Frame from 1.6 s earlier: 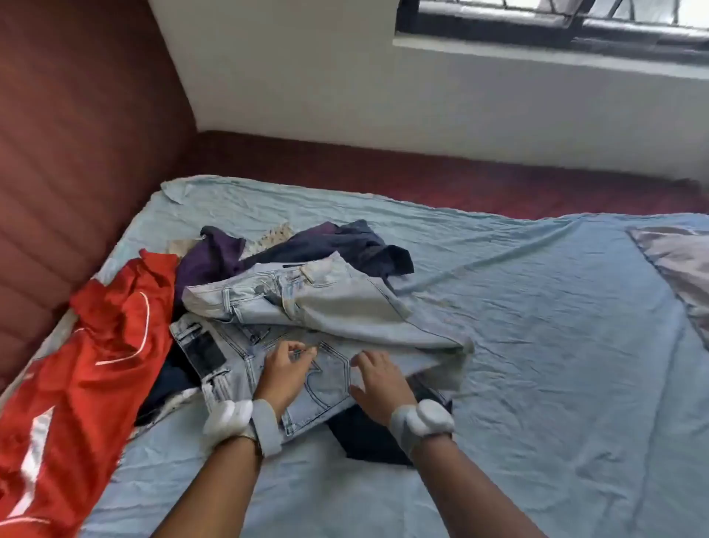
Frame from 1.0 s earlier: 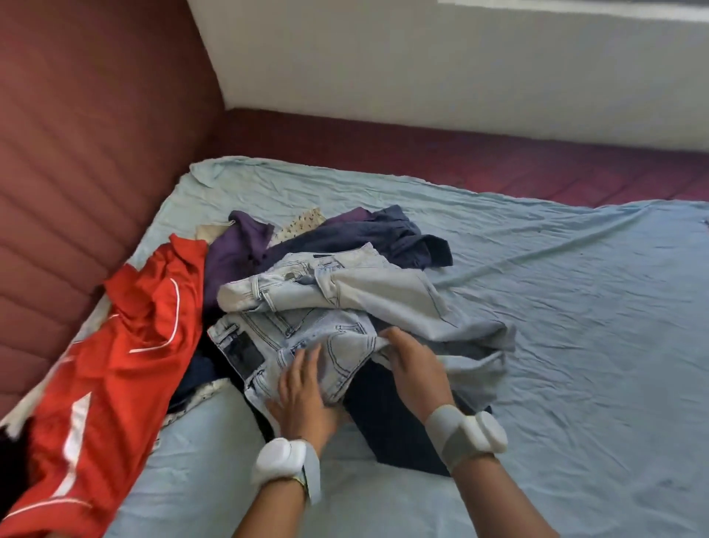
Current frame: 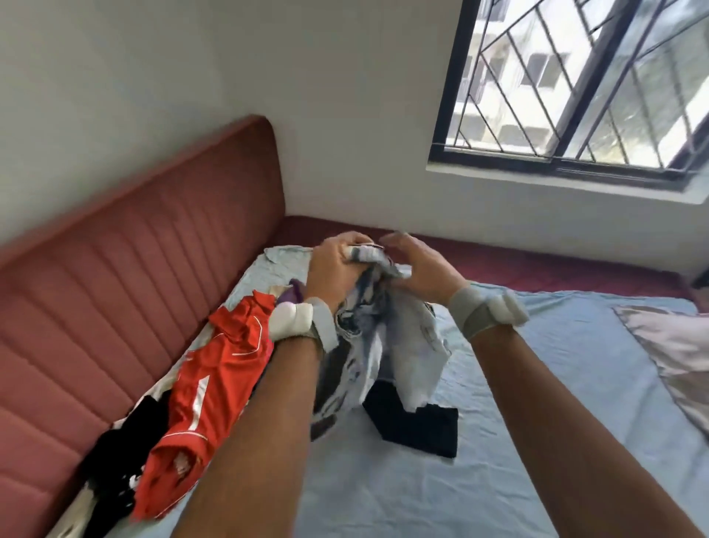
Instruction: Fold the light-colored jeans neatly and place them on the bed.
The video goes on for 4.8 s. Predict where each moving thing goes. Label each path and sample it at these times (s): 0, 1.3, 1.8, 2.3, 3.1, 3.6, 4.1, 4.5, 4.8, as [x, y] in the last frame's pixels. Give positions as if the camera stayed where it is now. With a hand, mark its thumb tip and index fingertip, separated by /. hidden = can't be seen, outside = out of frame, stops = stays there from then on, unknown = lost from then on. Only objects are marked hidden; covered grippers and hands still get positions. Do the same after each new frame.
light blue jeans with black patch: [382, 327] [449, 311] [516, 374] [538, 411] [655, 365] outside [576, 475] [566, 492] [524, 508]
pale grey jeans with brown patch: [346, 383] [342, 363] stops
left hand: [371, 262]/[378, 251] [428, 234]/[411, 242] [519, 267]/[511, 249] [543, 310]/[551, 294] [691, 272]/outside [587, 161]/[587, 100] [456, 345]/[457, 321] [404, 362]/[406, 388] [385, 390]/[379, 397]
right hand: [386, 284]/[384, 250] [477, 242]/[486, 240] [524, 297]/[525, 288] [536, 379]/[545, 321] [559, 392]/[562, 385] outside [588, 464]/[581, 458] [581, 446]/[570, 464] [527, 477]/[553, 505]

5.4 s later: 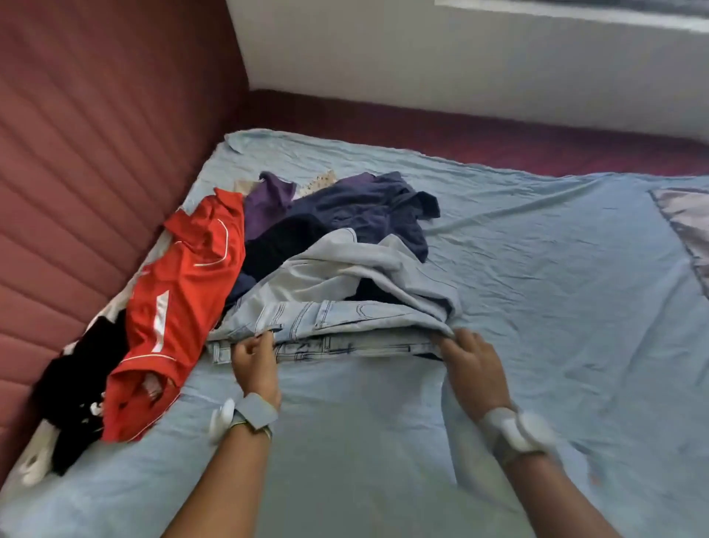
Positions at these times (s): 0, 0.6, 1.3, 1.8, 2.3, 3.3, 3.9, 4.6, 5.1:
light blue jeans with black patch: [404, 346] [404, 397] [417, 405] [470, 383] [487, 389] [566, 398] [535, 407] [519, 409] [527, 405]
left hand: [268, 336]/[268, 343] [379, 429]/[373, 411] [505, 435]/[475, 414] [532, 384]/[528, 381] [566, 380]/[570, 374] [665, 403]/[698, 376] [678, 440]/[652, 407] [637, 441]/[606, 399] [611, 411]/[606, 412]
right hand: [446, 351]/[438, 342] [440, 438]/[431, 426] [487, 502]/[502, 483] [593, 398]/[594, 394] [636, 414]/[612, 410] [699, 416]/outside [700, 442]/[701, 440] [691, 443]/outside [623, 436]/[609, 425]

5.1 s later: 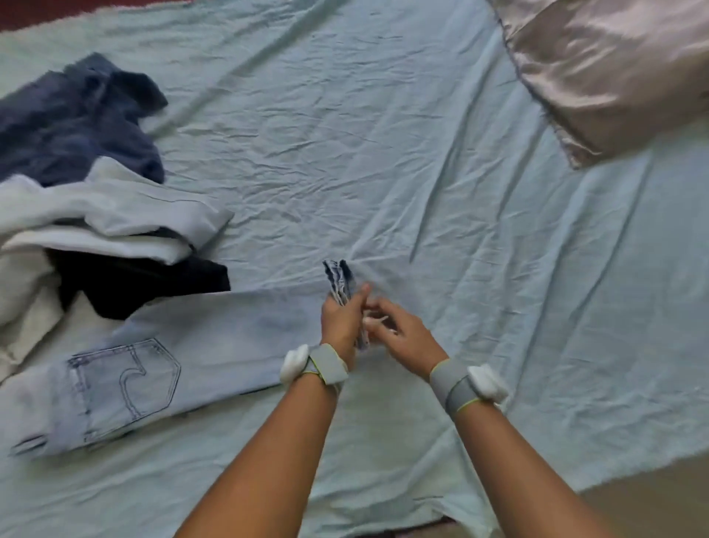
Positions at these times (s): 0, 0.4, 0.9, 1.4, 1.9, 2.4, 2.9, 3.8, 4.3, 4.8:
light blue jeans with black patch: [238, 338] [153, 372] [98, 392] [119, 379] [138, 380] [221, 416] [205, 390] [72, 370] [152, 380] [171, 386]
left hand: [366, 292]/[361, 295] [206, 354]/[199, 352] outside [118, 408]/[96, 371] [201, 359]/[185, 334] [281, 371]/[317, 378] [165, 399]/[156, 390] [84, 445]/[71, 391] [136, 440]/[134, 406] [135, 417]/[135, 423]
right hand: [363, 322]/[359, 312] [239, 364]/[246, 326] [71, 445]/[76, 403] [109, 422]/[132, 377] [236, 343]/[257, 336] [271, 382]/[281, 375] [169, 424]/[186, 390] [167, 381]/[147, 358] [174, 406]/[221, 406] [181, 406]/[235, 397]

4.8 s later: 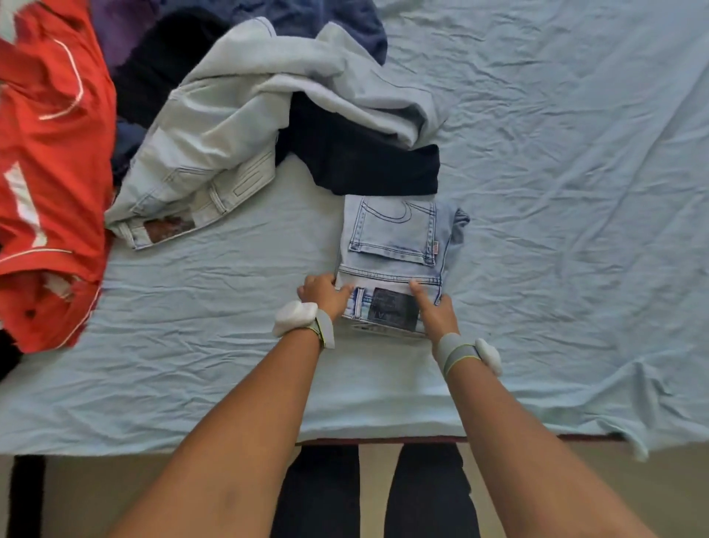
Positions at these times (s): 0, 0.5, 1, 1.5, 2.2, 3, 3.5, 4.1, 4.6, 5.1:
light blue jeans with black patch: [395, 261] [416, 249] outside outside [695, 228] stops
pale grey jeans with brown patch: [253, 100] [253, 100] [253, 100] [253, 100] [253, 100] [259, 103] [224, 98] [225, 128] [181, 81] [190, 64]
left hand: [351, 282]/[340, 289] [379, 260]/[367, 272] outside/[708, 132] [689, 232]/[640, 215] [301, 139]/[304, 142] [125, 125]/[184, 150] [113, 84]/[116, 65] unknown
right hand: [412, 279]/[435, 288] [444, 259]/[444, 269] outside outside [331, 135]/[326, 132] [160, 90]/[192, 116] outside outside unknown

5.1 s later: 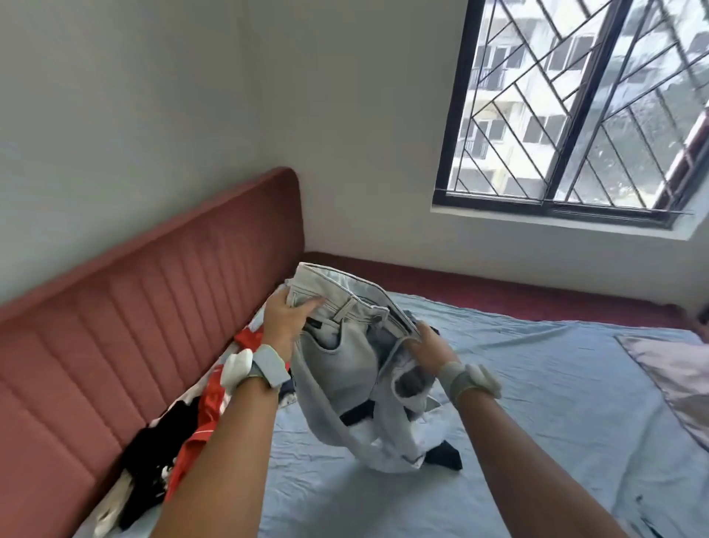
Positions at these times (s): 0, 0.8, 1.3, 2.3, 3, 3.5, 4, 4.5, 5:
pale grey jeans with brown patch: [360, 372] [369, 388] [368, 399] [348, 401] [361, 383] [414, 382] [403, 464] [365, 490] [371, 507]
left hand: [324, 301]/[316, 296] [301, 317]/[295, 311] [287, 310]/[279, 312] [312, 287]/[301, 301] [338, 269]/[327, 255] [317, 311]/[324, 314] [290, 426]/[290, 424] [248, 532]/[239, 526] [344, 510]/[342, 502]
right hand: [411, 341]/[413, 331] [356, 293]/[348, 293] [373, 318]/[372, 314] [342, 381]/[345, 362] [367, 397]/[380, 390] [443, 347]/[449, 361] [423, 417]/[408, 413] [357, 531]/[345, 512] [388, 493]/[391, 485]

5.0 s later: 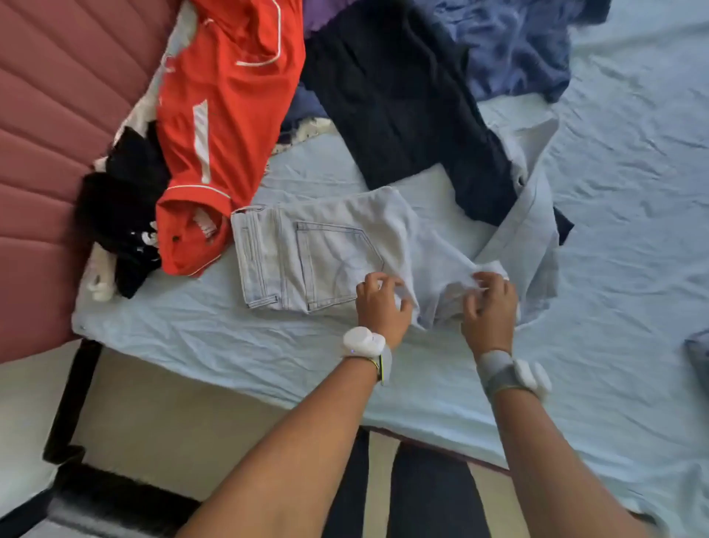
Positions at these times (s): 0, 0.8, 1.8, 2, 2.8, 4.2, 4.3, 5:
pale grey jeans with brown patch: [421, 261] [448, 248] [518, 267] [599, 253] [547, 261] [545, 263] [519, 259] [486, 258]
left hand: [404, 302]/[401, 289] [590, 251]/[556, 247] outside outside outside [583, 295]/[595, 252] [545, 292]/[564, 249] [436, 303]/[449, 260]
right hand: [473, 294]/[476, 280] [593, 255]/[584, 246] [703, 276]/[681, 275] outside outside [641, 278]/[632, 270] [585, 294]/[582, 283] [495, 303]/[485, 287]

